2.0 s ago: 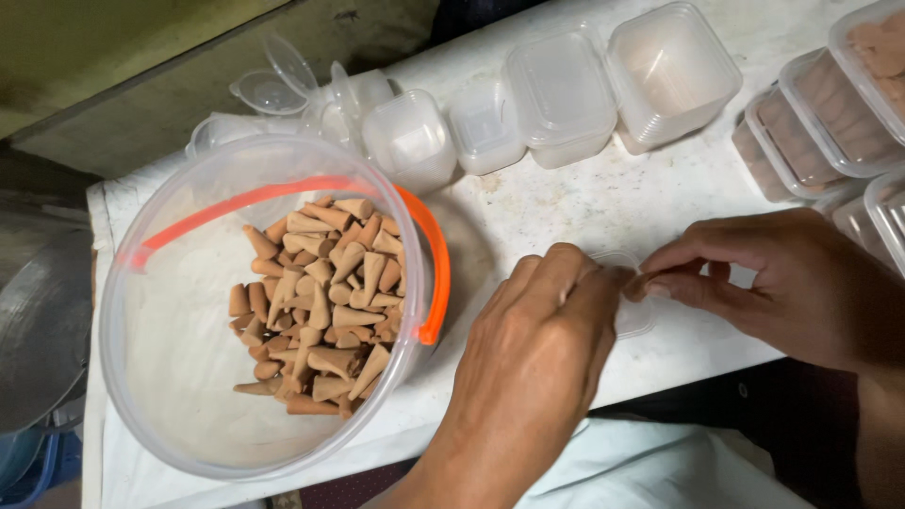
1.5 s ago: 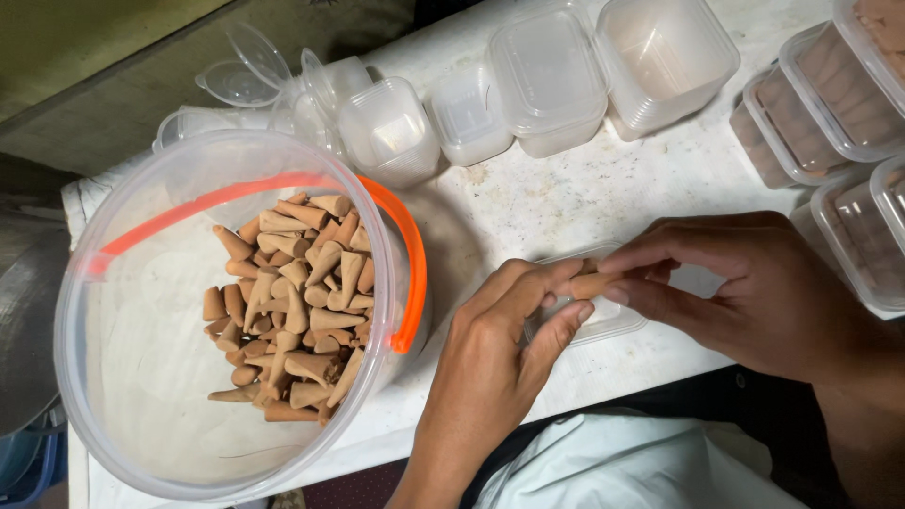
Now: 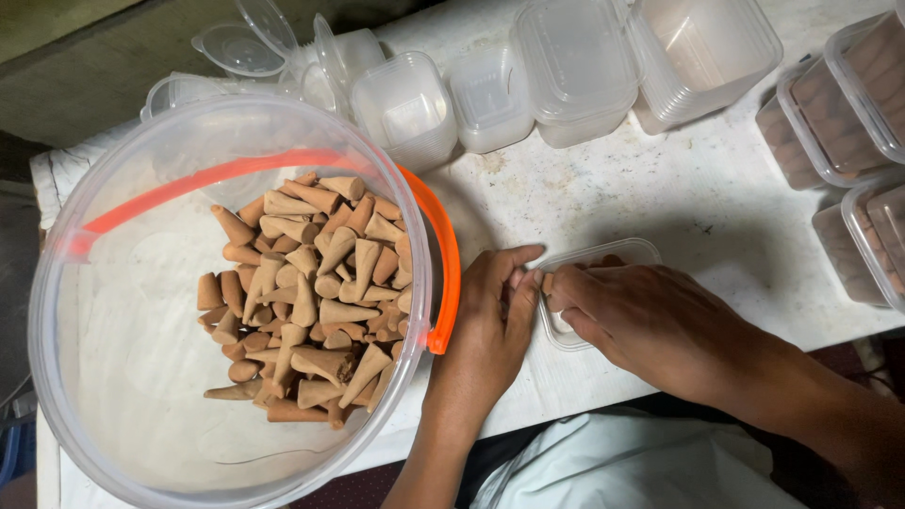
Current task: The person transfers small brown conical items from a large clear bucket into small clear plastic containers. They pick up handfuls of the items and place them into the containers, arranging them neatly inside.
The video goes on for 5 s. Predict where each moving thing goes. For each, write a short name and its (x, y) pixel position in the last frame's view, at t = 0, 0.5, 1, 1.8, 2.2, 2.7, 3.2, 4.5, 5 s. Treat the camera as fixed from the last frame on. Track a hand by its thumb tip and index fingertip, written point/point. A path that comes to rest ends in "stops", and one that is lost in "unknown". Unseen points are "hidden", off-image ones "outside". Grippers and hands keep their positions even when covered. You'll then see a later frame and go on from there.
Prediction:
small clear rectangular plastic container: (601, 293) (605, 301) (617, 305) (624, 303) (624, 303) (622, 304) (624, 304) (624, 306) (634, 304)
small brown cone: (553, 300) (560, 308) (597, 295) (593, 285) (597, 273) (598, 274) hidden hidden hidden
left hand: (533, 275)/(542, 252) (540, 280)/(543, 255) (592, 311)/(578, 246) (583, 294)/(602, 229) (596, 279)/(603, 231) (594, 281)/(604, 237) (604, 295)/(593, 227) (585, 301)/(589, 217) (597, 293)/(619, 210)
right hand: (577, 322)/(588, 320) (594, 328)/(594, 314) (637, 318)/(626, 291) (628, 283)/(639, 277) (638, 304)/(634, 281) (610, 297)/(618, 249) (605, 292)/(600, 275) (619, 303)/(619, 258) (644, 294)/(626, 246)

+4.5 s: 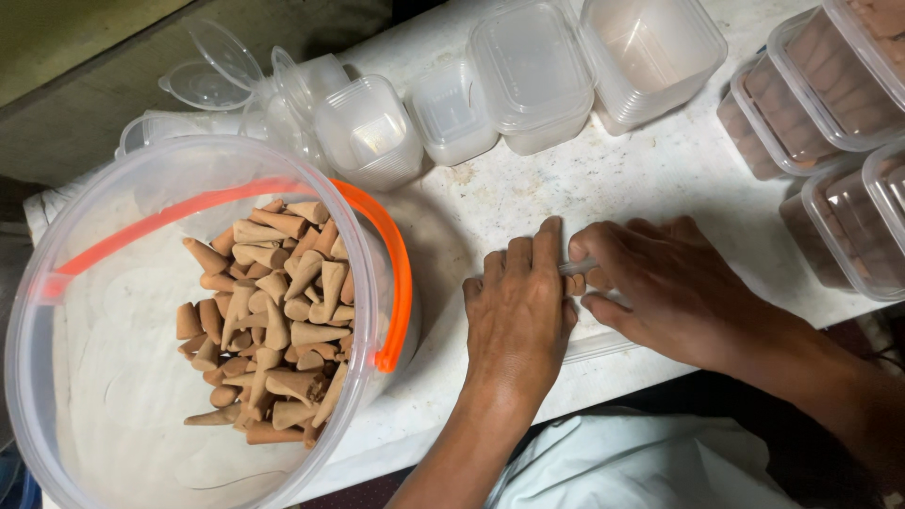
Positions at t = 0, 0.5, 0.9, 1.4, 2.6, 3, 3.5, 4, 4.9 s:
small brown cone: hidden hidden hidden hidden hidden hidden hidden (278, 309) (596, 314)
left hand: (557, 305)/(553, 223) (567, 297)/(580, 216) (567, 294)/(579, 215) (561, 295)/(549, 208) (111, 335)/(142, 271) (152, 349)/(188, 299) (148, 350)/(183, 309) (151, 375)/(175, 317) (511, 334)/(529, 301)
right hand: (592, 306)/(587, 261) (614, 296)/(593, 249) (608, 299)/(599, 260) (610, 310)/(584, 253) (228, 355)/(244, 372) (247, 252)/(267, 269) (268, 267)/(230, 259) (266, 322)/(244, 345) (637, 328)/(598, 317)

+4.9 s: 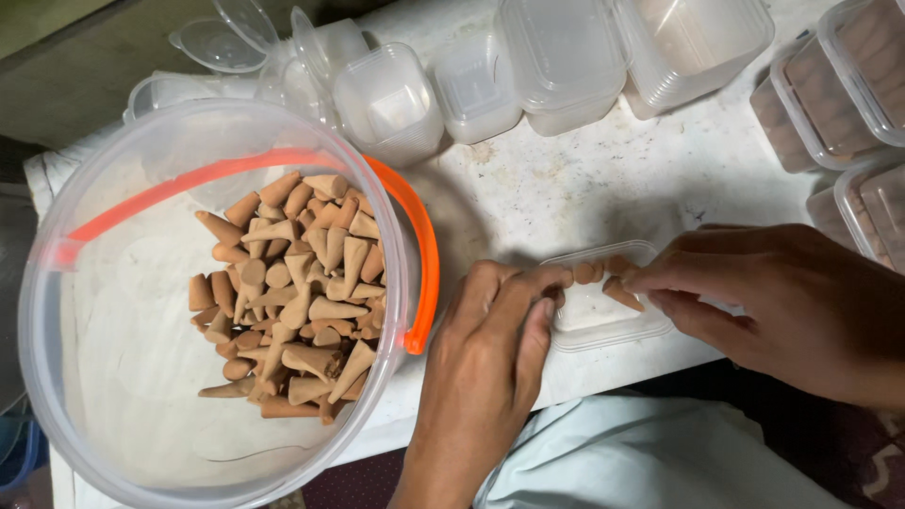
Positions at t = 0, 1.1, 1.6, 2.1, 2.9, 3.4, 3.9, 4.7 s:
small clear rectangular plastic container: (605, 297) (609, 292) (609, 290) (606, 290) (625, 293) (610, 297) (616, 304) (630, 307)
small brown cone: hidden hidden hidden hidden hidden (670, 289) (651, 273) (638, 260)
left hand: (543, 307)/(562, 274) (610, 303)/(602, 328) (598, 305)/(618, 314) (645, 300)/(637, 295) (638, 304)/(618, 189) (558, 258)/(574, 246) (559, 291)/(571, 266) (587, 300)/(588, 256)
right hand: (665, 307)/(625, 295) (684, 295)/(662, 244) (669, 299)/(644, 244) (675, 297)/(646, 238) (647, 326)/(595, 281) (684, 304)/(666, 285) (656, 284)/(645, 261) (648, 284)/(646, 255)

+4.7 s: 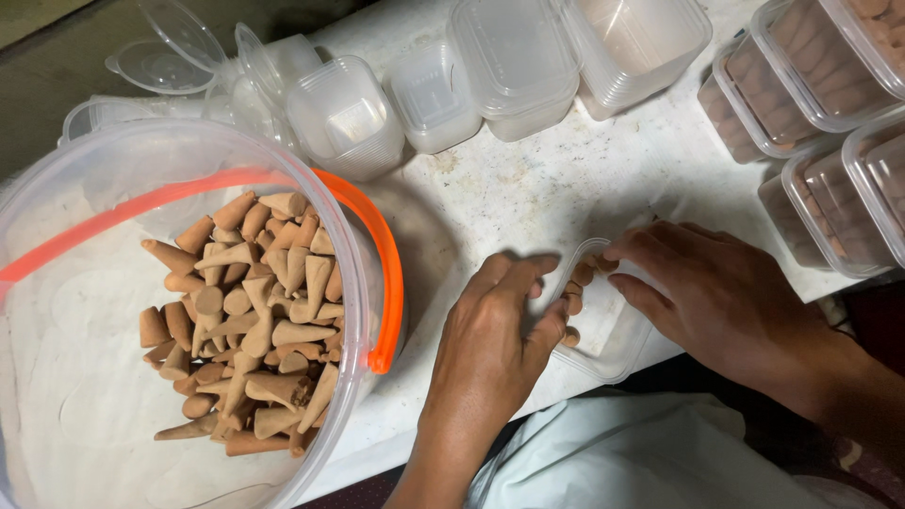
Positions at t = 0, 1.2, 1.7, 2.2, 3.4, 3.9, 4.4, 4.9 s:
small brown cone: (605, 262) (576, 260) stops
small brown cone: hidden hidden hidden hidden hidden hidden (225, 354) (617, 292)
left hand: (558, 306)/(556, 261) (544, 301)/(552, 269) (555, 380)/(566, 297) (169, 369)/(192, 329) (156, 380)/(188, 357) (159, 377)/(183, 356) (106, 378)/(158, 337) (603, 379)/(578, 346)
right hand: (617, 284)/(612, 256) (629, 261)/(613, 233) (609, 222)/(596, 191) (205, 419)/(229, 404) (324, 342)/(341, 368) (307, 331)/(298, 331) (210, 344)/(243, 349) (638, 294)/(621, 288)

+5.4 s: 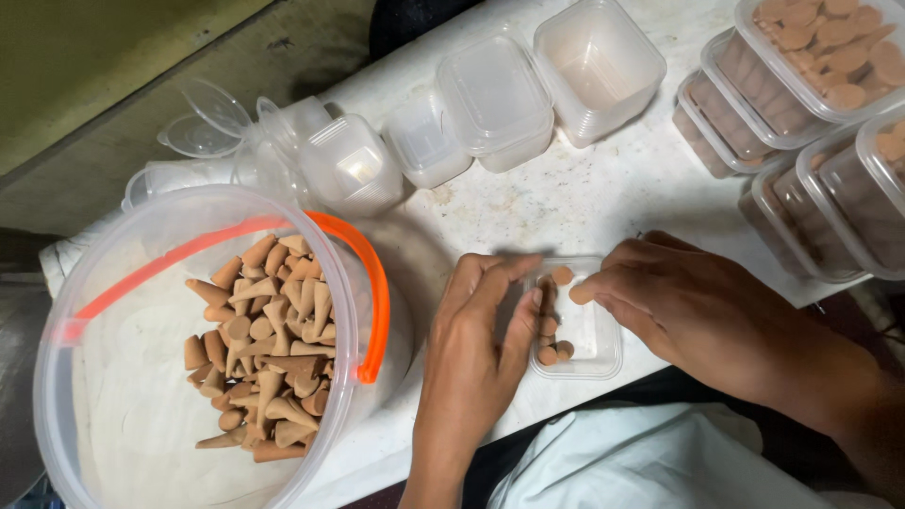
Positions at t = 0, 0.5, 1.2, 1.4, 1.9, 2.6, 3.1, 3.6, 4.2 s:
small brown cone: (581, 293) (584, 340) (580, 293) (579, 279) stops
left hand: (530, 291)/(537, 261) (534, 310)/(528, 265) (530, 298)/(533, 248) (532, 298)/(532, 250) (533, 305)/(539, 254) (548, 301)/(539, 243) (533, 287)/(549, 262) (528, 287)/(541, 265) (545, 299)/(543, 260)
right hand: (605, 310)/(582, 299) (622, 347)/(620, 361) (605, 299)/(571, 279) (602, 304)/(598, 268) (591, 288)/(570, 242) (589, 288)/(564, 239) (583, 304)/(555, 232) (574, 305)/(560, 237) (571, 302)/(562, 252)

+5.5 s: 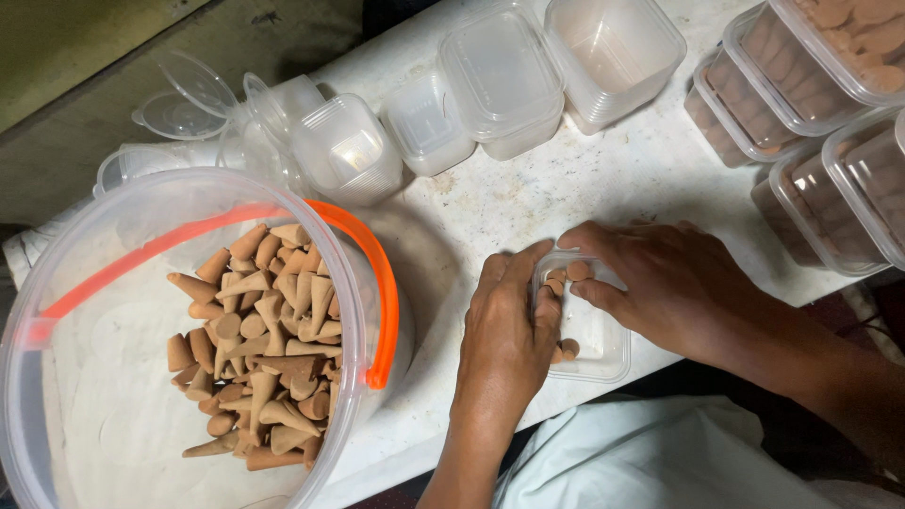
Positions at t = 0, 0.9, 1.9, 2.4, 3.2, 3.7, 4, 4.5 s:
left hand: (542, 289)/(554, 246) (555, 293)/(558, 251) (555, 295)/(560, 250) (555, 297)/(558, 249) (544, 316)/(530, 250) (97, 412)/(135, 322) (133, 416)/(157, 314) (135, 385)/(158, 321)
right hand: (581, 281)/(574, 255) (578, 286)/(576, 248) (594, 289)/(569, 245) (594, 294)/(569, 251) (603, 313)/(572, 239) (248, 374)/(220, 338) (162, 328)/(158, 334) (244, 329)/(237, 312)

